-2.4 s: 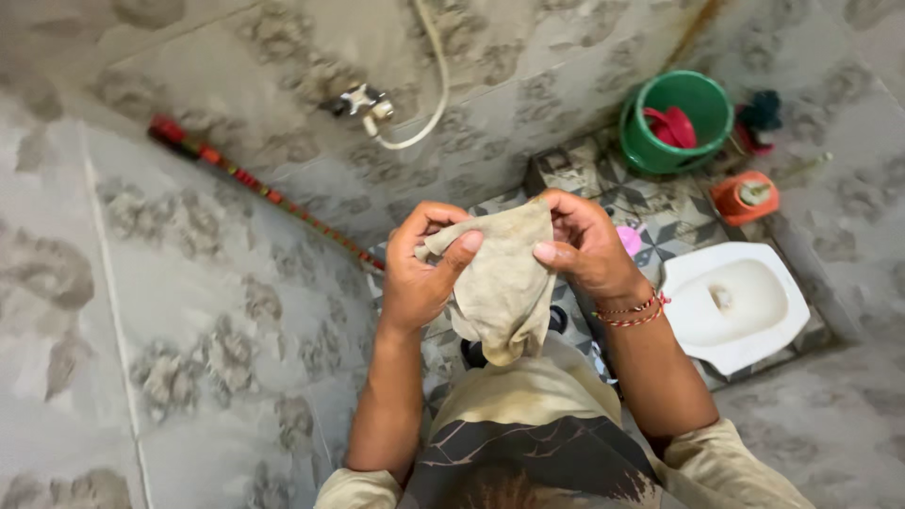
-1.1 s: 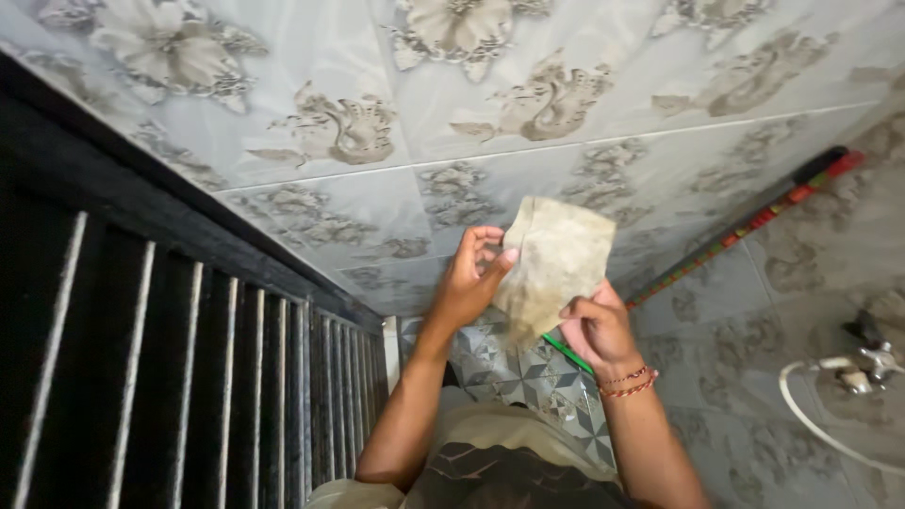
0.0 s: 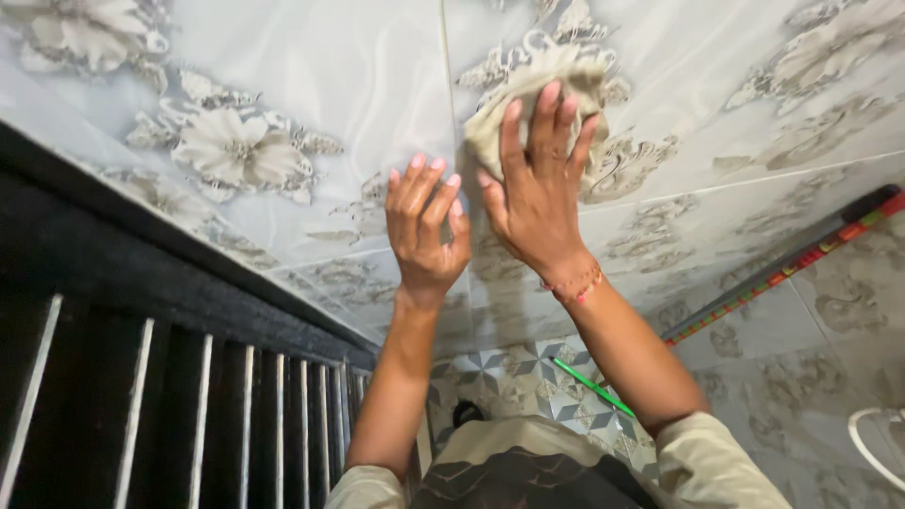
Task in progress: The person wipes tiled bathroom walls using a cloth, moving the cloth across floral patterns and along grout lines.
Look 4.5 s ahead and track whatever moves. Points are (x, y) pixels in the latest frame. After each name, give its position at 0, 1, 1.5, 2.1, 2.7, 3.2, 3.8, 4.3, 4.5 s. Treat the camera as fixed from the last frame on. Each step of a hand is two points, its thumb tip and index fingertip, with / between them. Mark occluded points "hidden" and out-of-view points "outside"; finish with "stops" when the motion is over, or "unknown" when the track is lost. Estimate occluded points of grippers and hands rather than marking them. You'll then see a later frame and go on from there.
beige cleaning cloth: (534, 120) (529, 114) (509, 110) (519, 132) (505, 149) (546, 86) (548, 54) (495, 103) (487, 49)
left hand: (453, 200)/(453, 180) (451, 184)/(450, 164) (447, 189)/(446, 168) (532, 165)/(526, 117) (451, 188)/(443, 170) (446, 188)/(440, 172) (426, 186)/(421, 168) (384, 174)/(394, 150) (383, 172)/(393, 148)
right hand: (484, 169)/(514, 102) (513, 148)/(496, 115) (481, 139)/(472, 105) (491, 152)/(480, 126) (497, 167)/(479, 143) (526, 121)/(533, 71) (529, 89)/(533, 34) (484, 128)/(471, 91) (483, 100)/(468, 31)

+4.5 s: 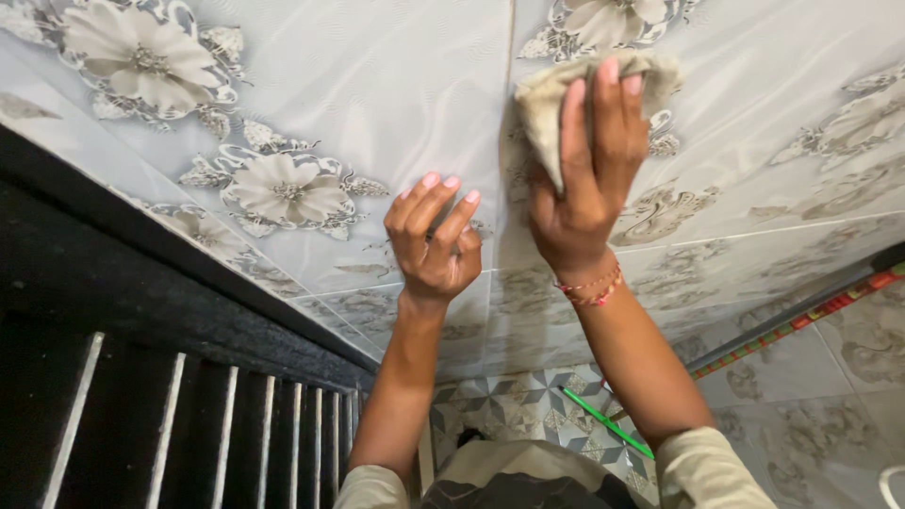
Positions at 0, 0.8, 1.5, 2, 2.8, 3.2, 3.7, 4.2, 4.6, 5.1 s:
beige cleaning cloth: (587, 107) (520, 128) (504, 120) (534, 78) (479, 134) (532, 111) (523, 126) (446, 142) (513, 81) (536, 122)
left hand: (456, 218)/(474, 197) (444, 214)/(456, 192) (446, 210)/(456, 187) (446, 206)/(457, 180) (432, 212)/(439, 190) (428, 210)/(434, 190) (429, 212)/(434, 190) (432, 213)/(435, 195) (430, 210)/(437, 187) (436, 211)/(437, 184)
right hand: (572, 154)/(574, 91) (527, 159)/(506, 112) (518, 149)/(494, 103) (538, 111)/(524, 56) (487, 155)/(462, 124) (529, 148)/(518, 94) (514, 147)/(500, 114) (448, 161)/(429, 129) (523, 130)/(498, 71) (531, 145)/(523, 108)

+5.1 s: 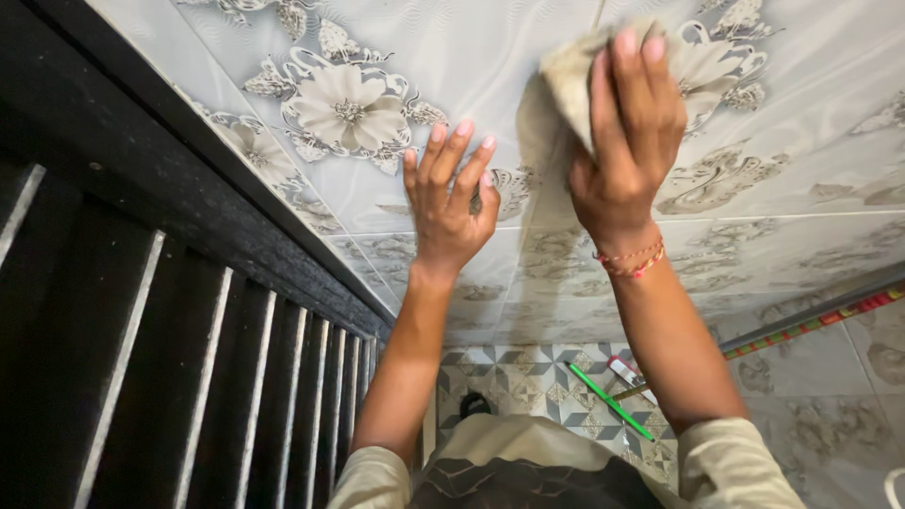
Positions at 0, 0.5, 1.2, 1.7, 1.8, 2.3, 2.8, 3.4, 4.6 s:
beige cleaning cloth: (605, 78) (558, 95) (543, 103) (527, 48) (518, 82) (541, 58) (528, 108) (432, 109) (511, 59)
left hand: (485, 174)/(491, 145) (491, 175)/(494, 143) (494, 179)/(495, 151) (463, 182)/(454, 153) (455, 179)/(434, 148) (460, 179)/(427, 148) (462, 177)/(428, 147) (471, 184)/(423, 151) (460, 175)/(427, 146)
right hand: (596, 103)/(595, 61) (552, 112)/(540, 84) (541, 127)/(524, 99) (511, 100)/(508, 38) (492, 138)/(499, 74) (525, 104)/(513, 40) (510, 131)/(492, 115) (435, 153)/(410, 127) (496, 83)/(486, 69)

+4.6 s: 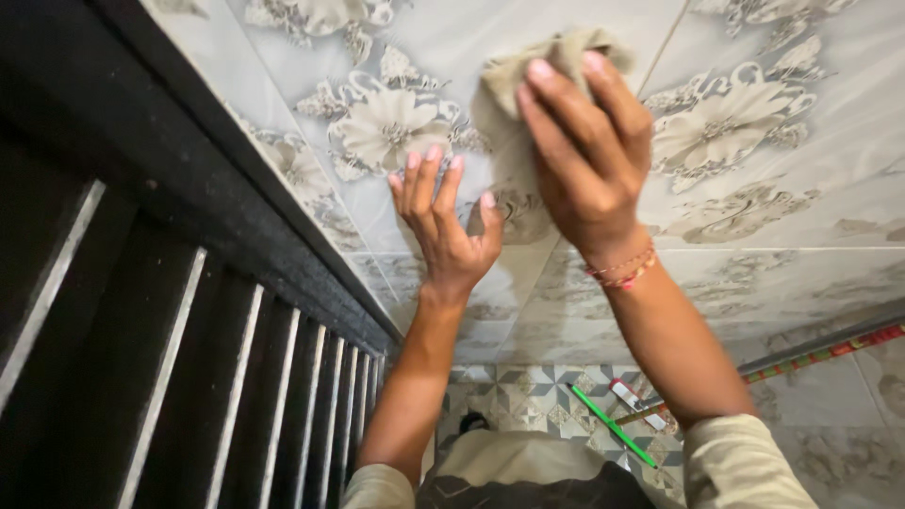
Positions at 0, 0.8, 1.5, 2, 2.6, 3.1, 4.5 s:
beige cleaning cloth: (552, 82) (565, 34) outside (635, 84) (667, 108) (716, 56) (673, 60)
left hand: (487, 192)/(457, 163) (491, 188)/(469, 160) (520, 170)/(504, 142) (530, 165)/(516, 135) (553, 156)/(537, 123) (558, 165)/(542, 136) (548, 183)/(547, 159)
right hand: (533, 105)/(526, 92) (549, 68)/(543, 41) (661, 36)/outside (577, 147)/(583, 89) (628, 151)/(617, 109) (666, 94)/(694, 32) (644, 101)/(638, 64)

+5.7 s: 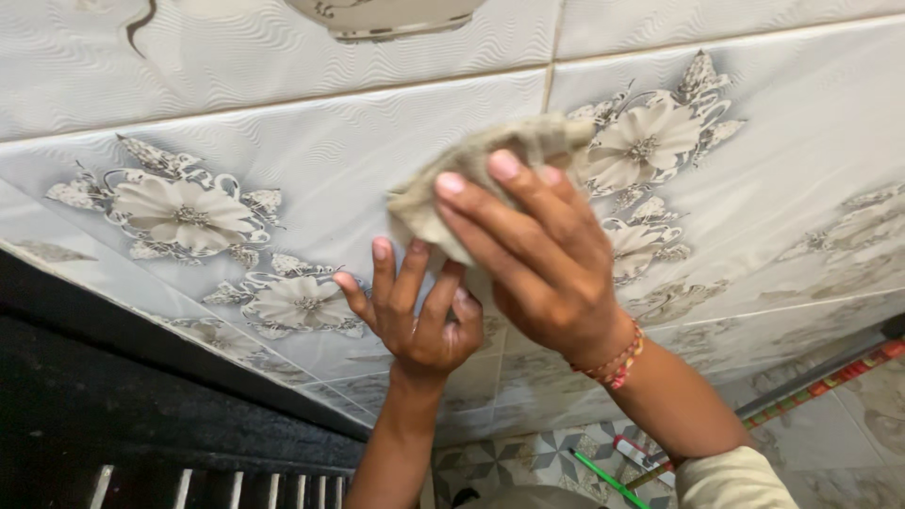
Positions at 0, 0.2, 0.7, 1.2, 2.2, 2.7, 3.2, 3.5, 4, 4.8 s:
beige cleaning cloth: (484, 184) (563, 134) (510, 155) (483, 107) (462, 150) (396, 140) (440, 110) (384, 147) (440, 123) (466, 105)
left hand: (451, 283)/(457, 262) (457, 282)/(466, 252) (457, 281)/(463, 249) (388, 274)/(391, 241) (379, 272)/(387, 240) (382, 273)/(389, 239) (369, 274)/(376, 243) (371, 273)/(376, 240) (370, 278)/(377, 245) (380, 273)/(387, 243)
right hand: (474, 229)/(446, 205) (539, 171)/(513, 140) (504, 201)/(459, 173) (487, 154)/(440, 103) (444, 191)/(400, 162) (407, 184)/(351, 142) (442, 144)/(403, 97) (375, 192)/(327, 161) (421, 172)/(389, 135) (423, 150)/(402, 105)

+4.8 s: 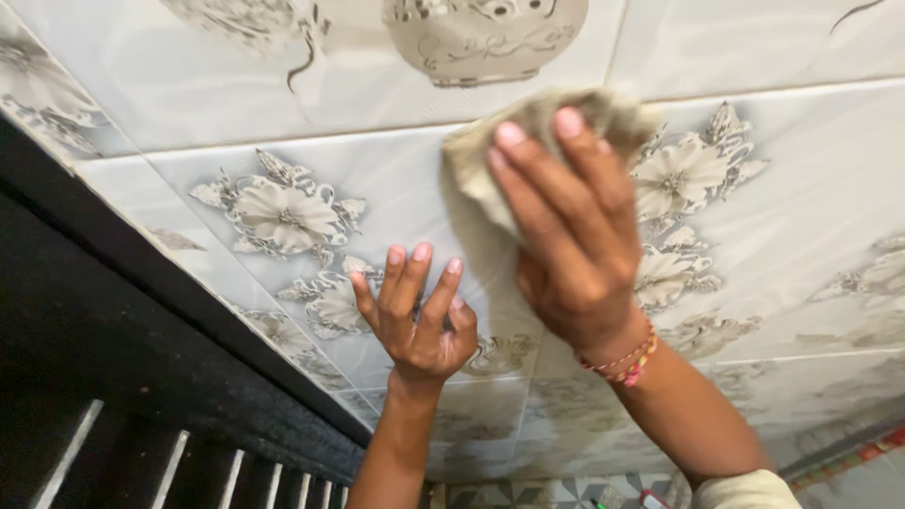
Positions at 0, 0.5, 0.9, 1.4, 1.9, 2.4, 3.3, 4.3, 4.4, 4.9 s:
beige cleaning cloth: (544, 153) (578, 203) (543, 61) (633, 100) (558, 128) (551, 84) (492, 151) (478, 99) (446, 66) (415, 141)
left hand: (450, 292)/(459, 265) (469, 275)/(476, 247) (466, 250)/(467, 218) (485, 235)/(486, 198) (482, 236)/(480, 199) (492, 238)/(487, 199) (436, 258)/(428, 222) (395, 263)/(365, 230) (395, 265)/(364, 231) (393, 273)/(364, 242)
right hand: (507, 186)/(498, 152) (569, 235)/(539, 207) (520, 102)/(507, 59) (618, 132)/(595, 94) (539, 184)/(516, 143) (552, 135)/(515, 99) (471, 209)/(453, 168) (463, 139)/(439, 106) (426, 118)/(393, 81) (414, 187)/(366, 164)

